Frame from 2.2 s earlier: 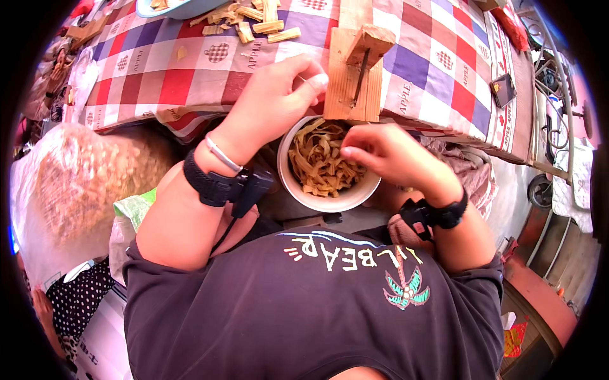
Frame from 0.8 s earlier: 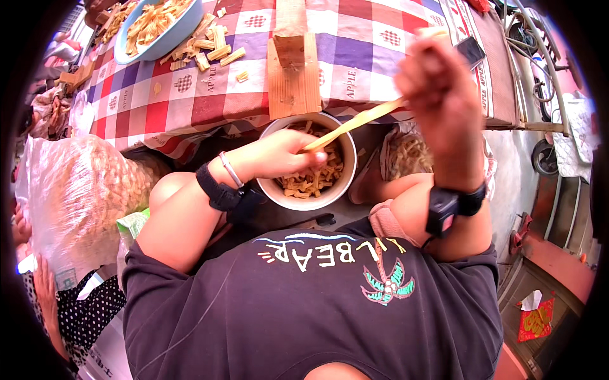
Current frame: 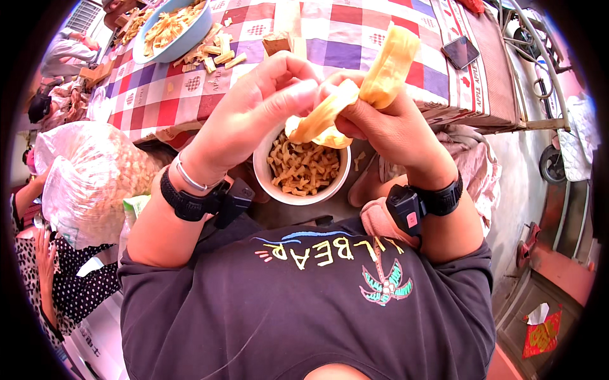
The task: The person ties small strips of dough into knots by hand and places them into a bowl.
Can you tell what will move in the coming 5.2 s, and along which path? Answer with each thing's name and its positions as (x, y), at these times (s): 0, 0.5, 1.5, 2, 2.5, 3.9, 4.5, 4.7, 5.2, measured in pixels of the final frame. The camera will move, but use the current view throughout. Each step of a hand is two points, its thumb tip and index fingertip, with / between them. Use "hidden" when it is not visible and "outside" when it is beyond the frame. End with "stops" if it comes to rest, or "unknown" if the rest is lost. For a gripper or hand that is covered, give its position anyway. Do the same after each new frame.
long pale yellow dough strip: (350, 97) (304, 61) (273, 124) (286, 87) (300, 94) (306, 104) (290, 102) (294, 96) (263, 82)
left hand: (307, 86)/(321, 81) (300, 87)/(312, 74) (287, 92)/(287, 87) (246, 87)/(255, 90) (267, 93)/(272, 87) (276, 120)/(278, 105) (260, 115)/(270, 97) (270, 111)/(271, 100) (252, 94)/(253, 74)
right hand: (336, 95)/(317, 95) (317, 80)/(296, 88) (252, 180)/(267, 183) (273, 83)/(274, 95) (278, 104)/(284, 87) (284, 107)/(300, 110) (281, 97)/(301, 123) (289, 92)/(303, 117) (290, 129)/(309, 126)

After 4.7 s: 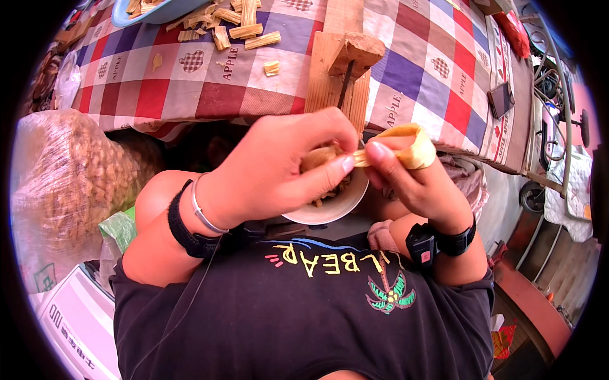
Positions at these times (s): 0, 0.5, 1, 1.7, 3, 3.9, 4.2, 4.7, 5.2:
long pale yellow dough strip: (376, 154) (346, 127) (346, 91) (386, 142) (371, 128) (374, 116) (358, 128) (360, 108) (362, 132)
left hand: (338, 165)/(342, 149) (326, 143)/(329, 102) (322, 95)/(316, 91) (359, 126)/(364, 93) (334, 147)/(344, 132) (328, 133)/(320, 146) (336, 158)/(338, 132) (318, 126)/(315, 118) (338, 148)/(344, 126)
right hand: (371, 145)/(374, 177) (361, 197)/(372, 185) (367, 92)/(375, 86) (448, 83)/(396, 66) (358, 169)/(353, 161) (386, 115)/(372, 105) (362, 132)/(354, 139) (391, 99)/(376, 120) (353, 137)/(357, 113)

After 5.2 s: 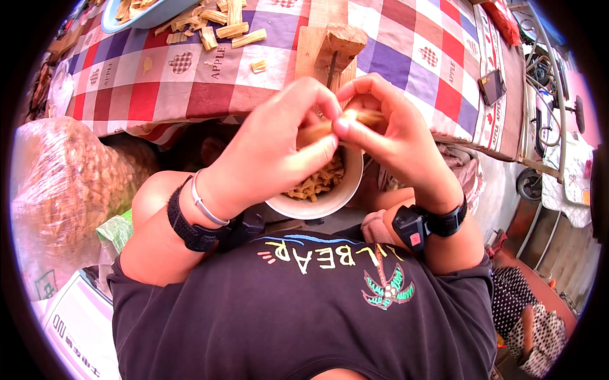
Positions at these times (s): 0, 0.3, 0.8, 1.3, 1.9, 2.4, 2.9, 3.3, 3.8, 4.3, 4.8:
long pale yellow dough strip: (347, 121) (330, 84) (351, 99) (349, 146) (354, 131) (366, 135) (365, 131) (357, 113) (356, 134) (339, 105) (338, 125)
left hand: (325, 138)/(330, 115) (307, 85)/(301, 78) (328, 91)/(335, 65) (358, 147)/(363, 128) (332, 118)/(331, 108) (331, 141)/(346, 114) (340, 122)/(347, 105) (322, 118)/(316, 131) (334, 145)/(333, 126) (301, 107)/(293, 100) (344, 160)/(355, 97)
right hand: (339, 126)/(342, 102) (352, 81)/(355, 77) (348, 117)/(342, 90) (345, 172)/(331, 156) (345, 119)/(323, 148) (353, 134)/(340, 125) (354, 133)/(361, 99) (363, 116)/(364, 113) (347, 134)/(357, 140) (365, 99)/(368, 127) (340, 153)/(347, 125)

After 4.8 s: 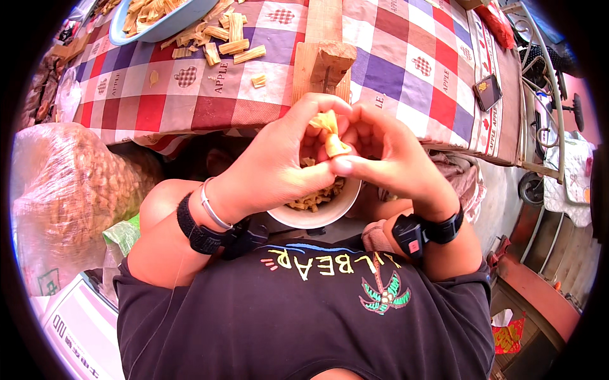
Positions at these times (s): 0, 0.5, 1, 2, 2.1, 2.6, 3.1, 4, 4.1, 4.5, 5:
long pale yellow dough strip: (331, 136) (334, 122) (328, 102) (315, 225) (328, 178) (374, 130) (373, 153) (362, 149) (363, 151) (373, 141) (317, 126)
left hand: (337, 169)/(346, 109) (319, 134)/(317, 118) (297, 97)/(290, 94) (349, 189)/(350, 173) (344, 157)/(345, 135) (323, 138)/(328, 121) (323, 143)/(336, 132) (317, 160)/(331, 136) (315, 159)/(330, 138) (326, 146)/(322, 142) (314, 140)/(318, 96)
right hand: (333, 161)/(340, 136) (343, 117)/(347, 115) (337, 96)/(353, 91) (299, 242)/(296, 236) (307, 206)/(305, 217) (348, 127)/(334, 125) (334, 148)/(349, 123) (343, 152)/(352, 156) (340, 155)/(349, 158) (353, 144)/(361, 157) (328, 173)/(340, 180)

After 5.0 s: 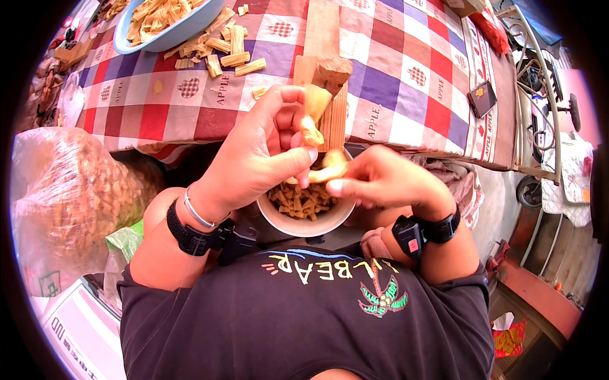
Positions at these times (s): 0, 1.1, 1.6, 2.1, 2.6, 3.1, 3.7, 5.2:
long pale yellow dough strip: (316, 138) (335, 112) (382, 121) (309, 224) (389, 127) (372, 162) (373, 174) (338, 151)
left hand: (312, 152)/(316, 109) (291, 107)/(284, 105) (353, 139)/(349, 104) (370, 207)/(361, 178) (339, 143)/(327, 148) (329, 155)/(329, 144) (339, 152)/(334, 141) (320, 162)/(321, 127)
right hand: (326, 182)/(338, 190) (342, 111)/(357, 108) (377, 116)/(351, 98) (327, 233)/(316, 223) (355, 127)/(339, 132) (343, 168)/(345, 157) (346, 159)/(351, 125) (354, 222)/(371, 212)

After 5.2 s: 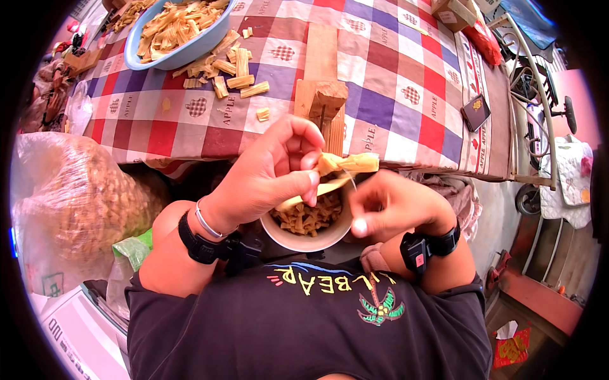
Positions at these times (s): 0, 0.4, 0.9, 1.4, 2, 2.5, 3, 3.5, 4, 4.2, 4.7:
long pale yellow dough strip: (335, 169) (325, 137) (324, 139) (363, 139) (357, 167) (361, 165) (348, 180) (341, 181) (348, 190) (349, 194) (338, 162)
left hand: (318, 179)/(319, 148) (308, 147)/(305, 140) (299, 130)/(295, 128) (339, 154)/(344, 126) (343, 172)/(339, 149) (322, 164)/(322, 153) (323, 170)/(321, 162) (325, 163)/(315, 170) (322, 195)/(334, 168) (318, 198)/(335, 180) (301, 169)/(292, 149)
right hand: (351, 234)/(367, 225) (348, 131)/(348, 131) (331, 136)/(339, 130) (364, 136)/(335, 121) (325, 194)/(313, 197) (341, 159)/(335, 154) (334, 173)/(343, 164) (335, 171)/(336, 167) (344, 189)/(354, 206) (344, 190)/(357, 209) (360, 164)/(353, 175)

